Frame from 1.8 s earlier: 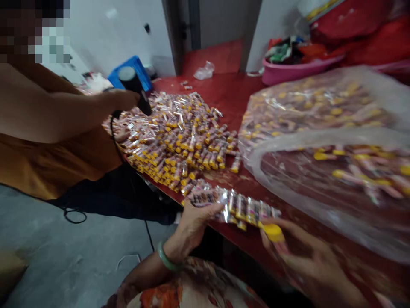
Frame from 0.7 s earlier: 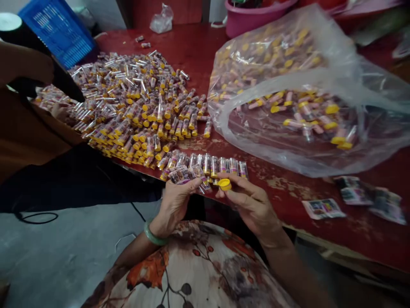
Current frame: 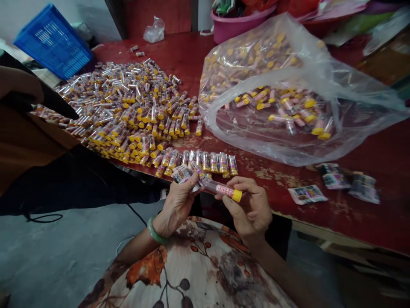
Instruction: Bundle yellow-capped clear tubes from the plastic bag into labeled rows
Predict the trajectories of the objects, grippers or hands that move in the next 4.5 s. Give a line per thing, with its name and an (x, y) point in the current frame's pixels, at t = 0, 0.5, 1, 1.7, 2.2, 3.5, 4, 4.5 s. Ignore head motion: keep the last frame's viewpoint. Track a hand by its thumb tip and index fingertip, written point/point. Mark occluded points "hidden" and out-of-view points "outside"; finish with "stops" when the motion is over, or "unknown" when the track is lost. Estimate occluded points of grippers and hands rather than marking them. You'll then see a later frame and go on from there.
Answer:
stack of printed label sleeves: (186, 176) (190, 176) (202, 185) (206, 187) (208, 192) (206, 194) (205, 193) (208, 197)
yellow-capped clear tube: (222, 190) (218, 189) (223, 188) (227, 190) (231, 195) (226, 196) stops
left hand: (200, 173)/(194, 169) (207, 176)/(203, 173) (224, 188)/(219, 183) (230, 193)/(225, 187) (235, 202)/(228, 196) (228, 204)/(226, 201) (228, 202)/(225, 199) (232, 214)/(227, 203)
right hand: (226, 199)/(236, 190) (215, 198)/(227, 190) (234, 202)/(234, 192) (239, 203)/(235, 198) (247, 212)/(247, 207) (240, 211)/(236, 210) (240, 214)/(237, 212) (223, 201)/(224, 192)

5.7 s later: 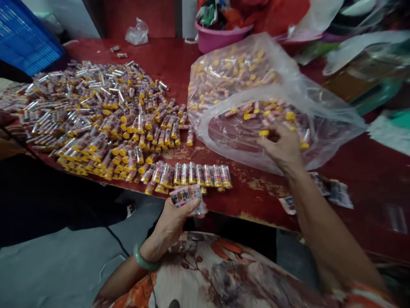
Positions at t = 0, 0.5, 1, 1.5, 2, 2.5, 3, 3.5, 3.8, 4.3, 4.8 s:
stack of printed label sleeves: (186, 198) (192, 197) (189, 200) (185, 201) (187, 203) (197, 213) (197, 214) (197, 212) (198, 213) (190, 211) (166, 205)
yellow-capped clear tube: (268, 133) (231, 214) (239, 235) (224, 234) (217, 229) (223, 229) (221, 229) (221, 227) (219, 226) (203, 216) (174, 174)
left hand: (201, 199)/(199, 195) (209, 197)/(203, 193) (201, 196)/(196, 192) (201, 199)/(197, 196) (203, 204)/(201, 198) (219, 221)/(216, 215) (219, 222)/(215, 214) (220, 218)/(214, 212) (222, 220)/(216, 213) (213, 223)/(204, 223) (175, 199)/(179, 198)
right hand: (257, 138)/(256, 136) (214, 200)/(212, 196) (234, 230)/(236, 220) (218, 228)/(229, 227) (223, 231)/(218, 216) (232, 229)/(227, 228) (231, 228)/(225, 229) (230, 226)/(226, 226) (230, 227)/(225, 228) (203, 215)/(205, 199) (169, 169)/(180, 163)

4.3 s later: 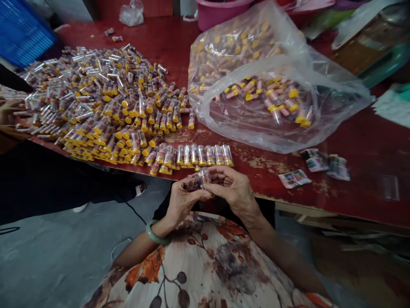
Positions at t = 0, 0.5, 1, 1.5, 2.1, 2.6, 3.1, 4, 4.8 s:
stack of printed label sleeves: (192, 183) (170, 181) (192, 173) (209, 169) (210, 170) (214, 174) (212, 178) (216, 186) (215, 188)
yellow-capped clear tube: (205, 178) (174, 151) hidden hidden hidden hidden hidden hidden hidden
yellow-capped clear tube: hidden hidden (273, 105) (232, 174) (252, 176) (260, 198) (247, 198) (234, 187) (232, 188)
left hand: (214, 191)/(206, 194) (178, 174)/(182, 174) (206, 175)/(204, 174) (225, 173)/(219, 169) (226, 174)/(217, 169) (227, 174)/(222, 175) (233, 177)/(224, 177) (240, 197)/(232, 190) (238, 203)/(231, 194)
right hand: (204, 185)/(206, 173) (171, 149)/(182, 143) (272, 109)/(276, 106) (226, 180)/(229, 173) (251, 178)/(243, 167) (270, 204)/(276, 193) (241, 207)/(258, 202) (246, 201)/(248, 193) (246, 202)/(244, 202)

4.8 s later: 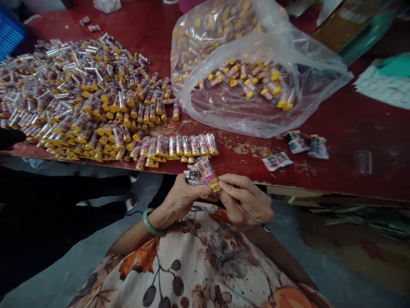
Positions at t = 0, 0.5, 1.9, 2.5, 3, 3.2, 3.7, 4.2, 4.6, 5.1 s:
stack of printed label sleeves: (193, 176) (183, 175) (166, 172) (182, 164) (178, 166) (181, 165) (182, 170) (184, 173) (186, 177) (187, 176)
yellow-capped clear tube: (209, 175) (198, 172) hidden hidden hidden hidden hidden hidden hidden hidden
yellow-capped clear tube: hidden hidden hidden (211, 168) (217, 183) (216, 187) (211, 185) (202, 175) stops
left hand: (213, 188)/(210, 181) (204, 184)/(203, 180) (174, 170)/(177, 173) (195, 164)/(190, 161) (191, 163)/(186, 163) (194, 162)/(188, 163) (200, 171)/(195, 169) (199, 171)/(198, 170) (206, 180)/(202, 177) (207, 179)/(203, 176)
right hand: (222, 187)/(217, 187) (211, 183)/(204, 184) unknown

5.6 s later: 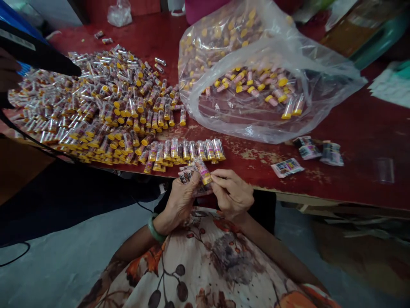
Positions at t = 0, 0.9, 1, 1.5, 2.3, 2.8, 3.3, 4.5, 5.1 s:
stack of printed label sleeves: (188, 175) (187, 173) (188, 170) (193, 168) (187, 170) (191, 174) (190, 175) (195, 182) (182, 155)
yellow-capped clear tube: (288, 107) (286, 103) (280, 105) (219, 175) (224, 194) (221, 190) (214, 189) (214, 183) (193, 153)
left hand: (201, 171)/(201, 173) (195, 172)/(194, 172) (199, 172)/(198, 171) (209, 173)/(203, 166) (201, 169)/(195, 168) (207, 174)/(201, 171) (209, 179)/(204, 179) (216, 192)/(214, 185) (198, 158)/(193, 165)
right hand: (214, 180)/(208, 180) (287, 96)/(287, 108) (284, 100)/(287, 108) (209, 178)/(215, 172) (224, 197)/(221, 188) (220, 195)/(225, 187) (211, 197)/(208, 193) (225, 193)/(218, 193) (210, 174)/(207, 170)

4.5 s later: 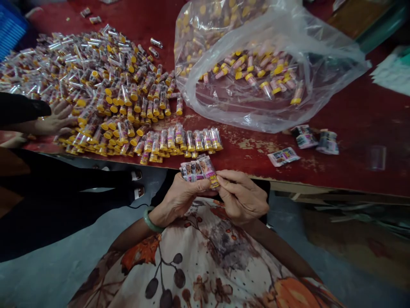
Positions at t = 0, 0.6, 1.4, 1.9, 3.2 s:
stack of printed label sleeves: (191, 171) (177, 145) (183, 161) (183, 157) (183, 162)
yellow-capped clear tube: (209, 172) (188, 143) hidden hidden hidden
yellow-capped clear tube: hidden hidden (263, 84) (239, 138) (219, 181)
left hand: (212, 180)/(209, 174) (194, 147)/(189, 155) (187, 156)/(193, 161) (190, 152)/(191, 149) (197, 155)/(192, 158)
right hand: (221, 182)/(213, 181) (206, 163)/(202, 159) (263, 78)/(265, 91) (235, 139)/(235, 138) (214, 188)/(226, 180)

